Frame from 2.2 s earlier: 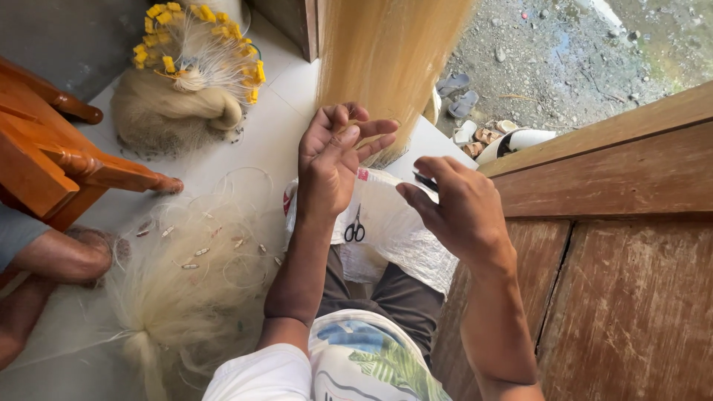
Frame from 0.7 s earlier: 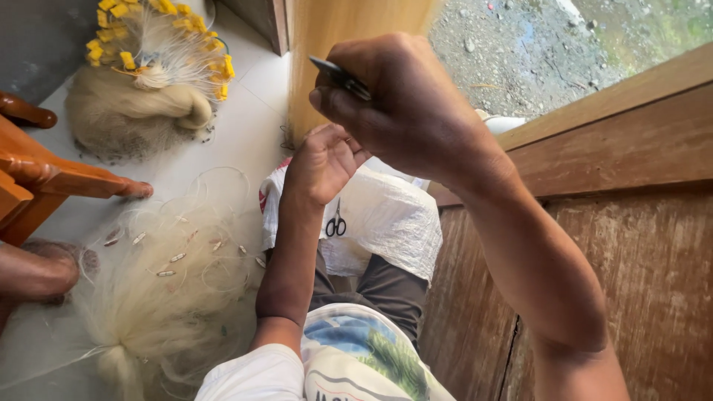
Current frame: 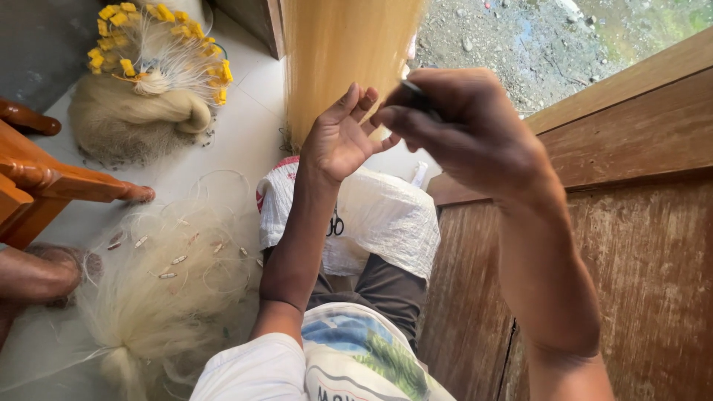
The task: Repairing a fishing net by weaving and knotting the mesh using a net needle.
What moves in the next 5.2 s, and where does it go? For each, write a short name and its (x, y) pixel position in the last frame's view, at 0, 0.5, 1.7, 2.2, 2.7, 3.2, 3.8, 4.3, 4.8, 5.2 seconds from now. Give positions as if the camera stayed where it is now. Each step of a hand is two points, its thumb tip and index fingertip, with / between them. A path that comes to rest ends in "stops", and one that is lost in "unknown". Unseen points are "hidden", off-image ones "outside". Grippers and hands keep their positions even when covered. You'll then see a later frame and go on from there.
black net needle: (417, 94) (370, 99) (213, 80) (192, 97) (352, 4) (358, 123) (337, 119) (339, 117) stops
golden mesh fishing net: (345, 56) (336, 45) (340, 25) (332, 40) (317, 52) (322, 58) (323, 56) (324, 54) (330, 51) (330, 53)
left hand: (349, 89)/(358, 94) (324, 103)/(319, 101) (329, 114)/(323, 91) (316, 114)/(310, 103) (318, 117)/(315, 98) (320, 116)/(314, 100) (320, 115)/(315, 99) (323, 115)/(318, 95) (328, 111)/(331, 98) (317, 101)/(319, 102)
right hand: (388, 126)/(386, 128) (342, 122)/(345, 127) (238, 100)/(244, 100) (216, 113)/(216, 112) (354, 15)/outside (367, 118)/(357, 116) (349, 119)/(341, 114) (353, 118)/(344, 112) (350, 112)/(338, 107) (356, 118)/(344, 112)

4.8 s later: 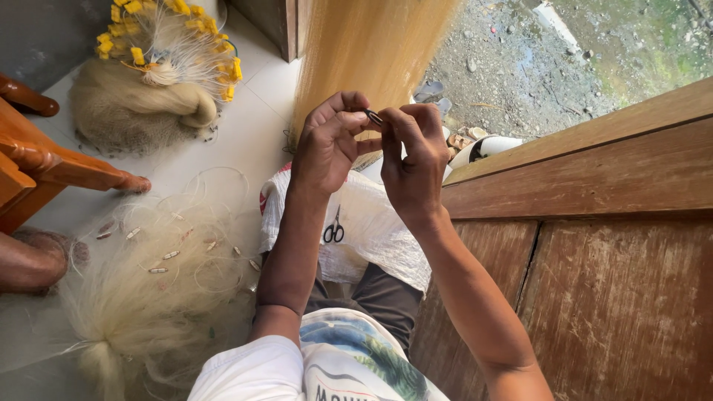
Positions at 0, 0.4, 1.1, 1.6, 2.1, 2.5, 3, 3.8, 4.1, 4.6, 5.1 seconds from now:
black net needle: (377, 119) (380, 121) (412, 97) (367, 102) (340, 99) (412, 130) (377, 130) (367, 124) (375, 131) (388, 142) (384, 145)
golden mesh fishing net: (372, 58) (370, 60) (377, 54) (369, 47) (372, 33) (368, 67) (368, 74) (361, 76) (358, 68) (368, 77) (372, 79)
left hand: (363, 117)/(366, 104) (352, 106)/(352, 107) (358, 115)/(364, 104) (368, 129)/(362, 106) (352, 112)/(359, 104) (352, 111)/(350, 109) (350, 114)/(350, 118) (361, 125)/(365, 125) (350, 135)/(367, 113) (351, 125)/(351, 129) (357, 126)/(356, 128)
right hand: (387, 120)/(378, 115) (392, 127)/(382, 120) (387, 114)/(387, 93) (365, 103)/(374, 107) (347, 92)/(352, 94) (411, 133)/(405, 122) (384, 132)/(375, 123) (366, 125)/(359, 106) (339, 129)/(340, 114) (386, 142)/(385, 129) (381, 139)/(380, 130)

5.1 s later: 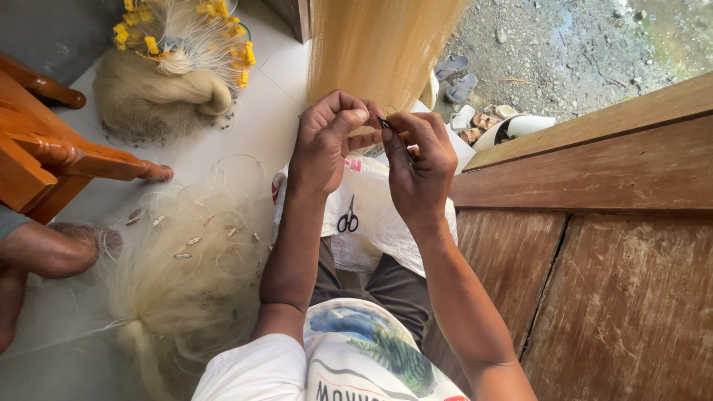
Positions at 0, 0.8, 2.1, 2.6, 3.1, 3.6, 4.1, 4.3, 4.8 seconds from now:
black net needle: (392, 134) (399, 136) (400, 127) (388, 119) (394, 104) (449, 112) (445, 126) (439, 145) (402, 127)
golden mesh fishing net: (379, 58) (376, 60) (375, 58) (373, 59) (373, 60) (372, 63) (375, 67) stops
left hand: (363, 112)/(362, 114) (364, 110)/(362, 113) (376, 117)/(374, 118) (379, 117)/(377, 118) (386, 119)/(386, 122) (364, 111)/(374, 102) (364, 105)/(361, 95) (357, 102)/(350, 95) (353, 105)/(341, 92)
right hand: (389, 126)/(387, 117) (391, 125)/(388, 120) (394, 118)/(390, 114) (399, 116)/(408, 93) (386, 113)/(391, 85) (465, 115)/(461, 90) (439, 134)/(435, 117) (429, 142)/(423, 129) (389, 133)/(393, 115)

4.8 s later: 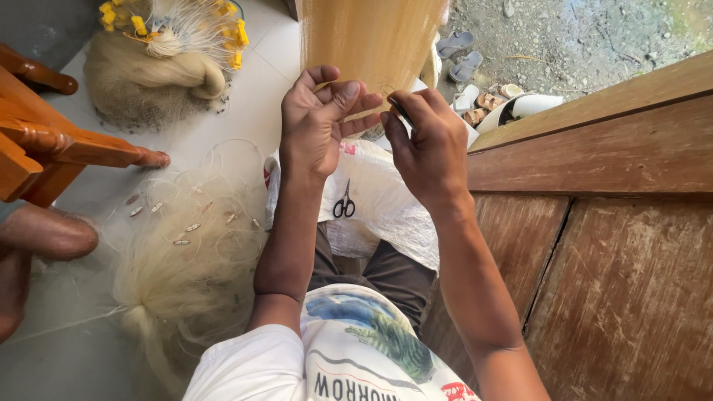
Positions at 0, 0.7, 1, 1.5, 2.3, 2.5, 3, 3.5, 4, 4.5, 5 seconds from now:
black net needle: (400, 110) (420, 156) (443, 150) (473, 78) (481, 186) (479, 190) (383, 258) (383, 262) (354, 265) (347, 227) (348, 211)
golden mesh fishing net: (370, 50) (366, 55) (368, 56) (369, 52) (361, 53) (365, 53) (361, 59) (362, 61) (361, 59) (367, 55) (377, 66)
left hand: (348, 87)/(335, 73) (354, 115)/(335, 80) (353, 115)/(335, 80) (352, 117)/(332, 85) (350, 122)/(330, 93) (351, 124)/(331, 93) (359, 139)/(335, 116) (357, 132)/(342, 119) (350, 116)/(367, 114) (362, 119)/(363, 121) (376, 128)/(375, 128)
right hand: (387, 116)/(390, 97) (397, 152)/(393, 145) (418, 143)/(415, 138) (442, 54)/(440, 55) (460, 181)/(458, 172) (460, 182)/(459, 176) (373, 251)/(361, 245) (367, 244)/(358, 252) (333, 256)/(325, 233) (344, 232)/(337, 210) (379, 202)/(377, 192)

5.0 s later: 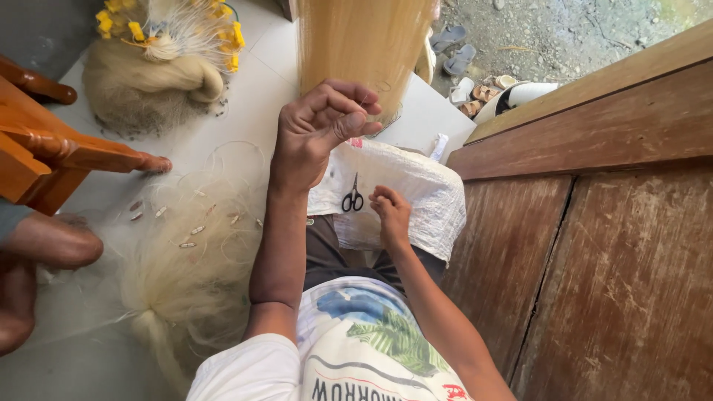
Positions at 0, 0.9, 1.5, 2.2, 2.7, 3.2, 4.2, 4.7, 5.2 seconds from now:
black net needle: (345, 199) (348, 181) stops
small black scissors: (353, 196) (369, 203) (393, 132) (386, 114) (385, 111) (387, 109) (401, 216) (361, 195) (357, 205)
golden mesh fishing net: (361, 51) (394, 22) (382, 15) (382, 15) (381, 15) (379, 16) (416, 90) (418, 89) (418, 74)
left hand: (363, 113)/(364, 114) (349, 101)/(351, 104) (351, 106)/(355, 107) (349, 100)/(353, 102) (351, 101)/(354, 107) (355, 104)/(359, 108) (345, 108)/(349, 115) (314, 98)/(320, 106) (331, 104)/(338, 111)
right hand: (379, 197)/(377, 187) (365, 210)/(367, 197) (400, 134)/(401, 103) (396, 126)/(394, 92) (392, 125)/(394, 91) (394, 123)/(395, 91) (400, 228)/(404, 213) (370, 205)/(369, 201) (373, 210)/(368, 204)

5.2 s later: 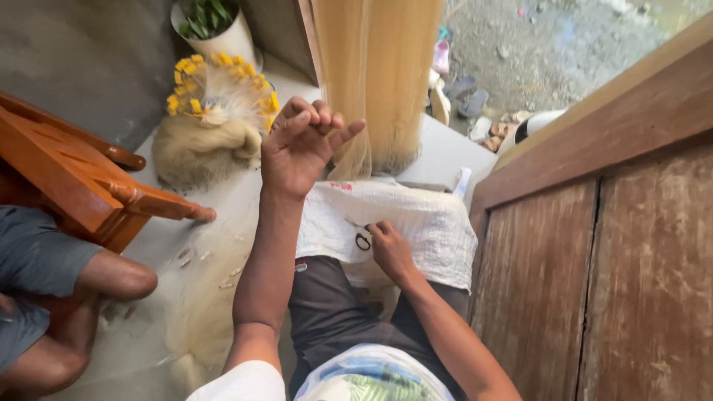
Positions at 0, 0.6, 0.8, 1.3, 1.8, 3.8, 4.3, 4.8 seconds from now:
black net needle: (339, 203) (339, 203) (354, 207) (396, 210) (407, 169) hidden hidden hidden
golden mesh fishing net: (375, 78) (362, 71) (361, 66) (355, 54) (345, 55) (326, 59) (323, 67) (311, 81)
left hand: (303, 113)/(310, 118) (318, 118)/(325, 123) (328, 127)/(334, 133) (310, 125)/(317, 135) (318, 113)/(333, 118) (326, 160)/(332, 166) (292, 156)/(308, 165) (258, 187)/(267, 185)
right hand: (376, 237)/(370, 231) (333, 192)/(356, 163) (338, 195)/(335, 190) (377, 197)/(383, 184) (387, 156)/(384, 156) unknown

